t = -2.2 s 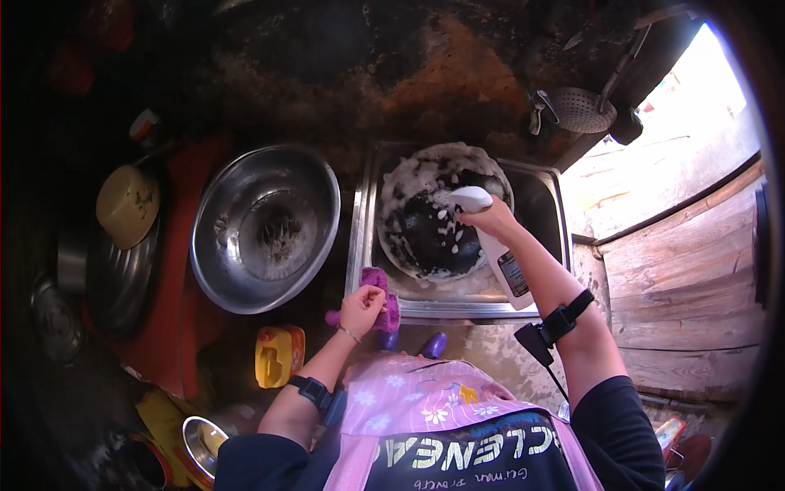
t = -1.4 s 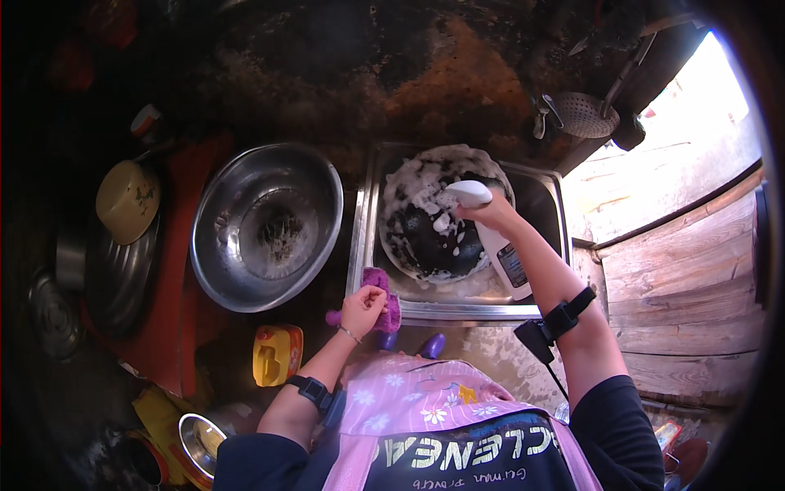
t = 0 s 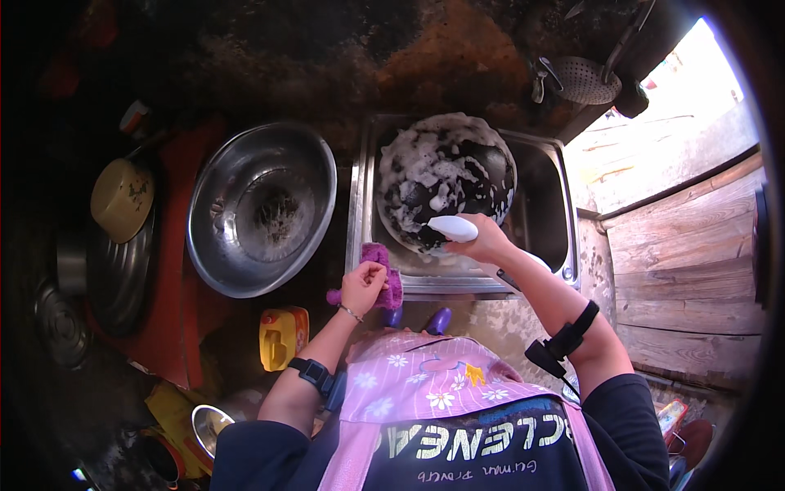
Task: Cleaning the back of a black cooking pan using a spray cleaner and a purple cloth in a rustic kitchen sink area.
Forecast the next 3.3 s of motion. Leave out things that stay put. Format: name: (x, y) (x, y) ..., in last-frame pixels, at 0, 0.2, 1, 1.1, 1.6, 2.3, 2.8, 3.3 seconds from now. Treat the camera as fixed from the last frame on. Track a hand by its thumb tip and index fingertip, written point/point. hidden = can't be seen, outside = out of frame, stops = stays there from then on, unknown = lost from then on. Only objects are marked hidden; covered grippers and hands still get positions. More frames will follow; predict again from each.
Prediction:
white spray bottle: (493, 250) (492, 254) (503, 257) (503, 258) (513, 263) (531, 279) (536, 286) (552, 282)
right hand: (449, 248)/(451, 229) (446, 253)/(450, 235) (463, 257)/(469, 241) (459, 261)/(465, 244) (472, 263)/(477, 247) (504, 274)/(510, 257) (510, 274)/(515, 260) (528, 257)/(532, 244)

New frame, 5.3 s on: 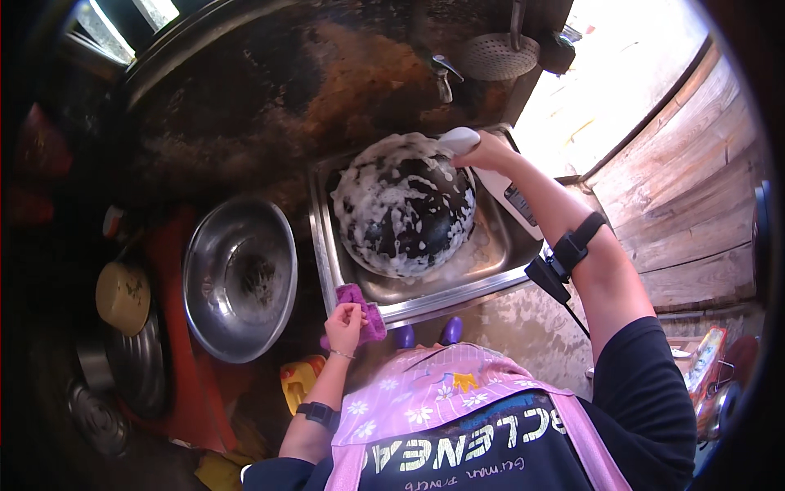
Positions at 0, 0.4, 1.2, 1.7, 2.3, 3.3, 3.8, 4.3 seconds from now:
white spray bottle: (499, 184) (491, 183) (493, 204) (507, 240) (515, 275) (497, 271) (496, 262) (497, 261)
right hand: (454, 165)/(458, 148) (441, 166)/(442, 150) (452, 199)/(454, 180) (468, 236)/(473, 216) (479, 271)/(480, 250) (464, 263)/(466, 244) stops

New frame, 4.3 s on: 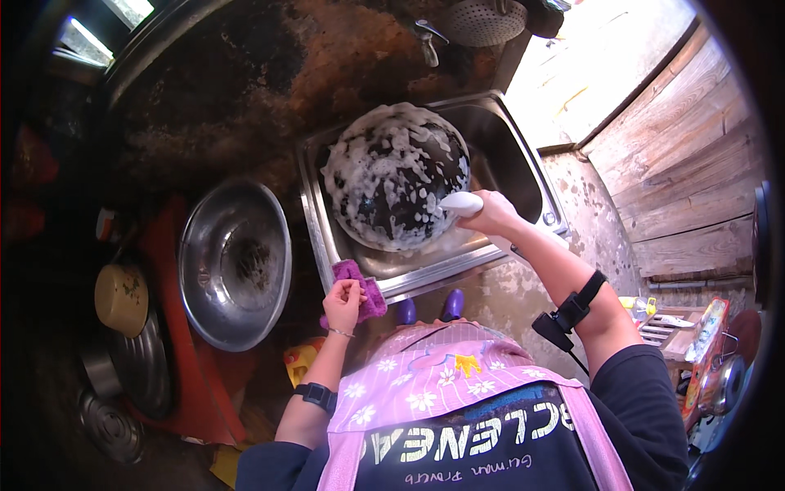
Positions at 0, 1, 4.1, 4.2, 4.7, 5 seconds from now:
white spray bottle: (495, 228) (510, 224) (519, 199) (519, 206) (524, 223) (519, 222)
right hand: (458, 229)/(462, 208) (475, 213)/(475, 191) (481, 180)/(486, 166) (483, 186)/(489, 173) (488, 204)/(496, 191) (486, 205)/(491, 189)

